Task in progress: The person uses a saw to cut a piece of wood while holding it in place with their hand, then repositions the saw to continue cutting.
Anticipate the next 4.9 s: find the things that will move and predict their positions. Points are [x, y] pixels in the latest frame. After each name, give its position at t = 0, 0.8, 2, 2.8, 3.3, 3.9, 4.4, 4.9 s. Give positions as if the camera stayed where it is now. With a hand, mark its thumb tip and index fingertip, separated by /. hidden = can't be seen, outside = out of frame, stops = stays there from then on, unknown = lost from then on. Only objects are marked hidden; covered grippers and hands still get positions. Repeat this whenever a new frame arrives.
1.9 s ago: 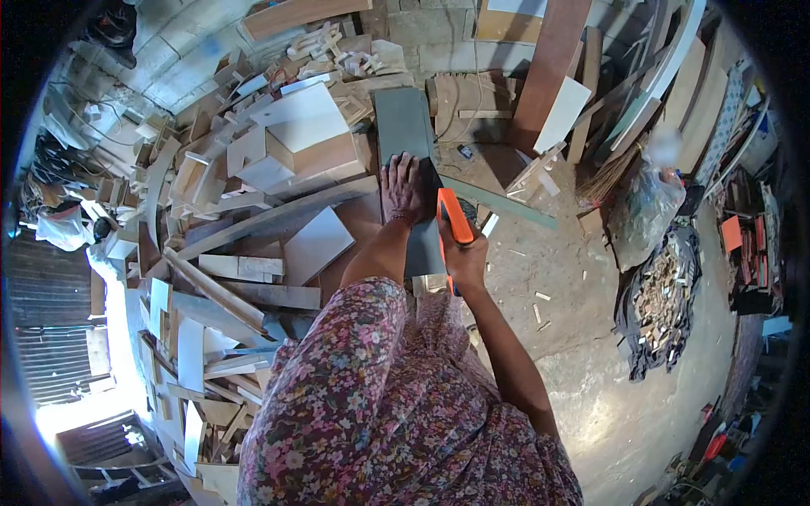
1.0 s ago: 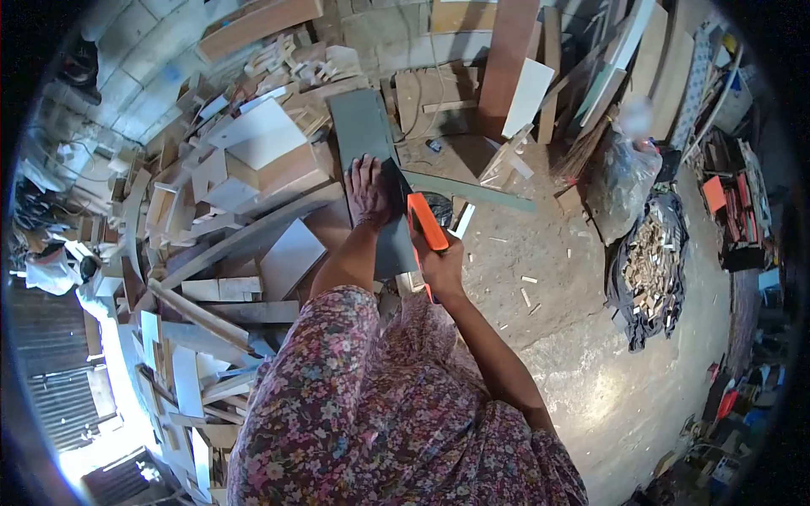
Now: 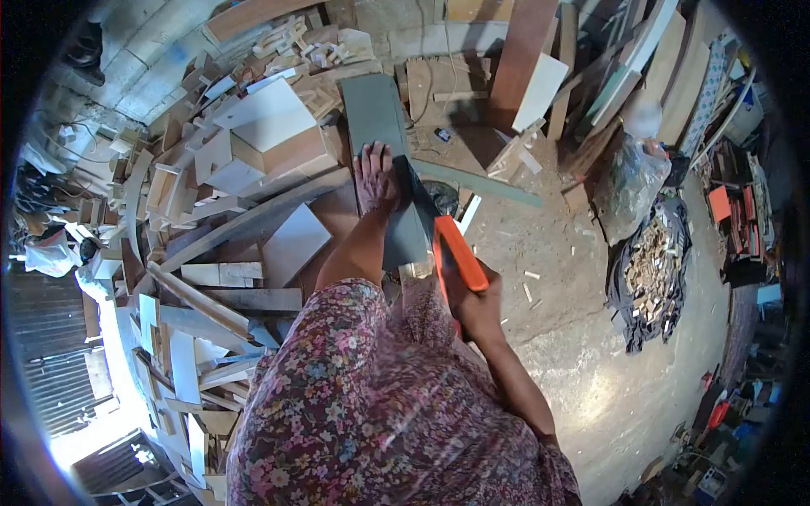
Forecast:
hand saw with orange handle: [445, 237] [428, 216] [432, 211] [430, 207] [451, 254] [427, 199] [447, 242] [440, 243]
right hand: [445, 269]/[451, 265] [423, 239]/[430, 243] [428, 240]/[435, 238] [424, 230]/[428, 233] [446, 289]/[450, 290] [424, 220]/[429, 228] [443, 276]/[445, 272] [441, 275]/[444, 275]

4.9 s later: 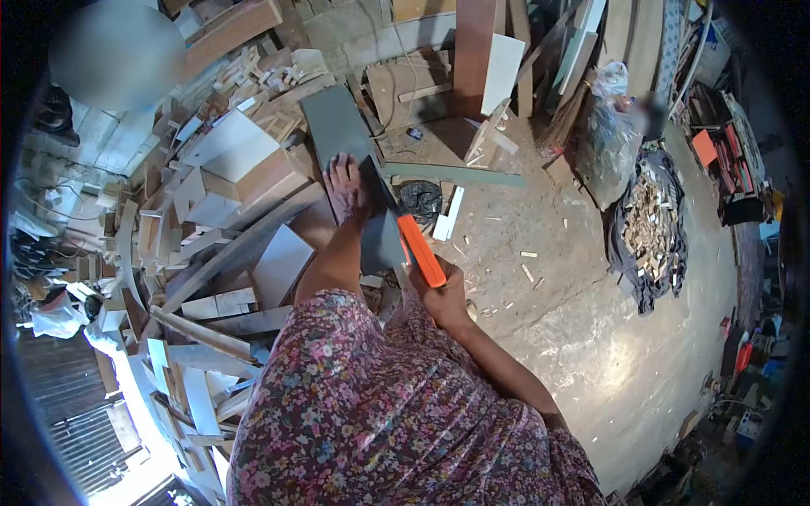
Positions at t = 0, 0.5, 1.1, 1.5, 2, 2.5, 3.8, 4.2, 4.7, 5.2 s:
hand saw with orange handle: [411, 235] [401, 194] [404, 200] [401, 199] [398, 200] [397, 198] [392, 193] [392, 192] [394, 197] [401, 214]
left hand: [359, 177]/[351, 155] [363, 179]/[353, 155] [360, 179]/[353, 153] [358, 180]/[353, 154] [359, 178]/[353, 155] [356, 176]/[348, 155] [362, 195]/[354, 172] [364, 187]/[354, 163] stops
right hand: [417, 266]/[421, 266] [401, 216]/[404, 221] [399, 220]/[406, 229] [397, 224]/[402, 223] [393, 228]/[401, 230] [393, 228]/[403, 225] [387, 214]/[393, 214] [391, 211]/[395, 212] [396, 217]/[400, 223] [403, 237]/[411, 245]

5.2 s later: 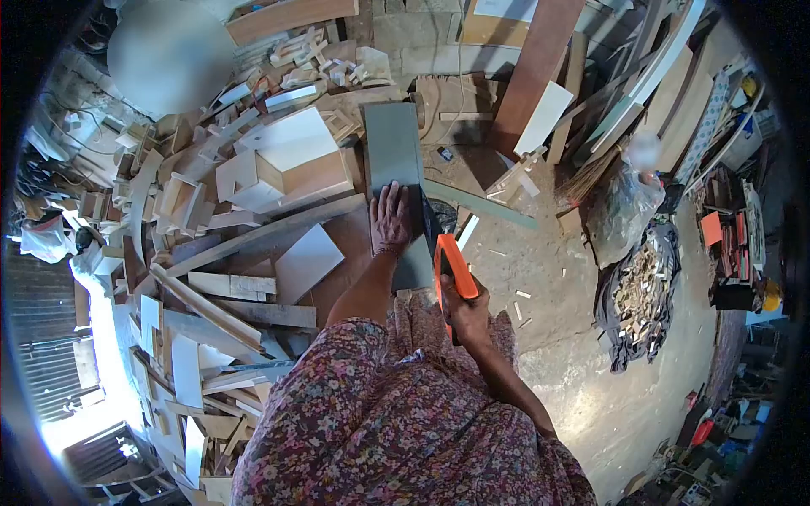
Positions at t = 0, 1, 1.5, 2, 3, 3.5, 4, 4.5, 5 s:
hand saw with orange handle: [448, 256] [441, 230] [441, 234] [444, 238] [432, 190] [431, 188] [433, 189] [431, 181] [437, 210]
wide gray-green board: [397, 188] [397, 188] [396, 187] [397, 191] [391, 158] stops
right hand: [445, 278]/[448, 284] [431, 250]/[437, 253] [434, 257]/[439, 262] [436, 263]/[439, 268] [422, 211]/[427, 213] [422, 208]/[425, 211] [426, 207]/[427, 210] [424, 199]/[428, 204] [430, 235]/[436, 234]

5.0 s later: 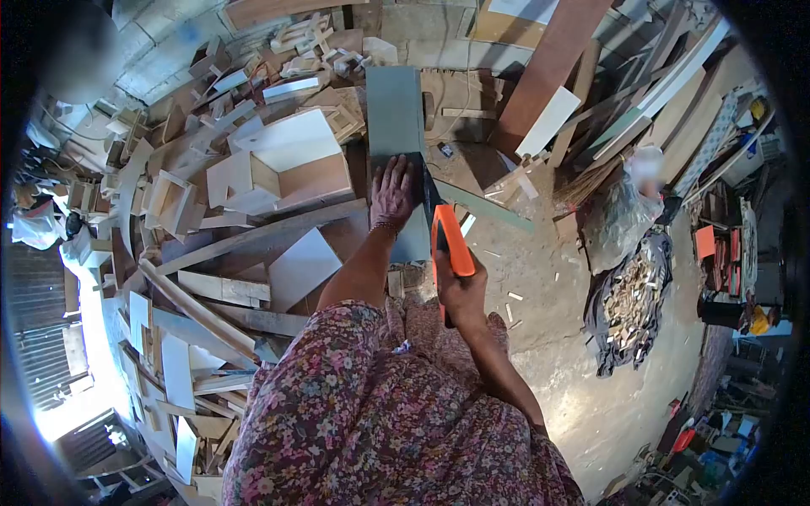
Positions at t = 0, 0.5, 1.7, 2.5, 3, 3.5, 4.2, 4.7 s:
hand saw with orange handle: [447, 228] [434, 201] [451, 249] [451, 252] [433, 201] [439, 210] [455, 253] [437, 215]
right hand: [438, 255]/[444, 253] [425, 221]/[428, 222] [448, 282]/[455, 297] [447, 287]/[456, 300] [424, 218]/[427, 226] [426, 233]/[429, 232] [449, 288]/[455, 293] [428, 241]/[432, 245]

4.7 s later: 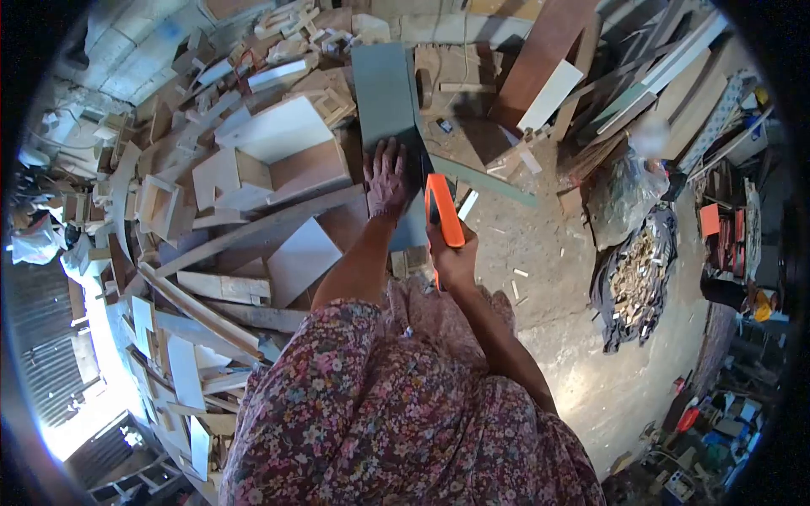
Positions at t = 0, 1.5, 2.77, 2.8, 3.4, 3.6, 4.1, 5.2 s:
hand saw with orange handle: [439, 201] [441, 205] [440, 200] [439, 200] [443, 212] [446, 202] [441, 203] [456, 215]
right hand: [430, 229]/[435, 233] [429, 233]/[434, 233] [428, 228]/[433, 232] [426, 228]/[432, 232] [432, 241]/[438, 244] [435, 234]/[441, 234] [430, 232]/[436, 228] [444, 245]/[450, 240]

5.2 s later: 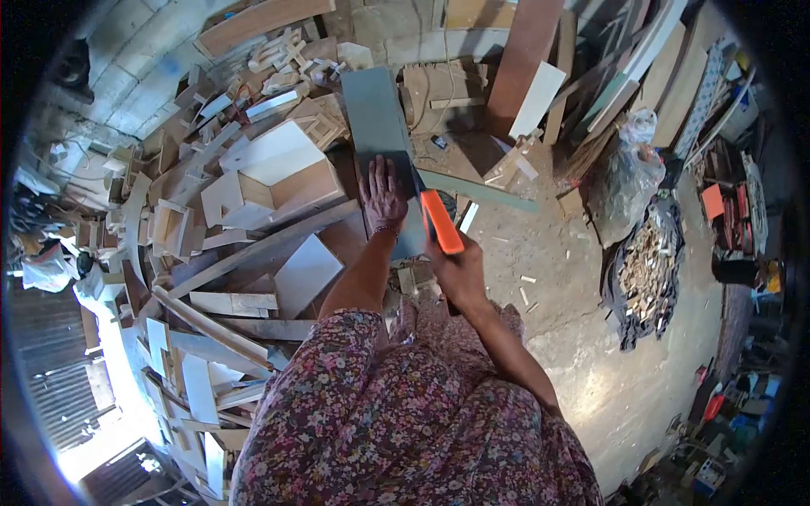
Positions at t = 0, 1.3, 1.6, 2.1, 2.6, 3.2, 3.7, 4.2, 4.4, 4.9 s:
hand saw with orange handle: [435, 213] [426, 196] [434, 203] [425, 193] [422, 188] [426, 203] [423, 193] [425, 199] stops
left hand: [397, 182]/[388, 160] [399, 189]/[386, 162] [404, 189]/[387, 162] [402, 181]/[389, 157] [396, 199]/[389, 176] [397, 197]/[388, 168] [400, 198]/[385, 168] [396, 184]/[385, 158] [400, 182]/[386, 154] [403, 185]/[390, 156]
right hand: [427, 241]/[433, 236] [421, 219]/[427, 213] [427, 227]/[430, 221] [425, 222]/[433, 213] [408, 210]/[416, 203] [414, 228]/[422, 226] [414, 216]/[427, 209] [418, 222]/[423, 215] [417, 215]/[422, 211] [423, 220]/[427, 217]

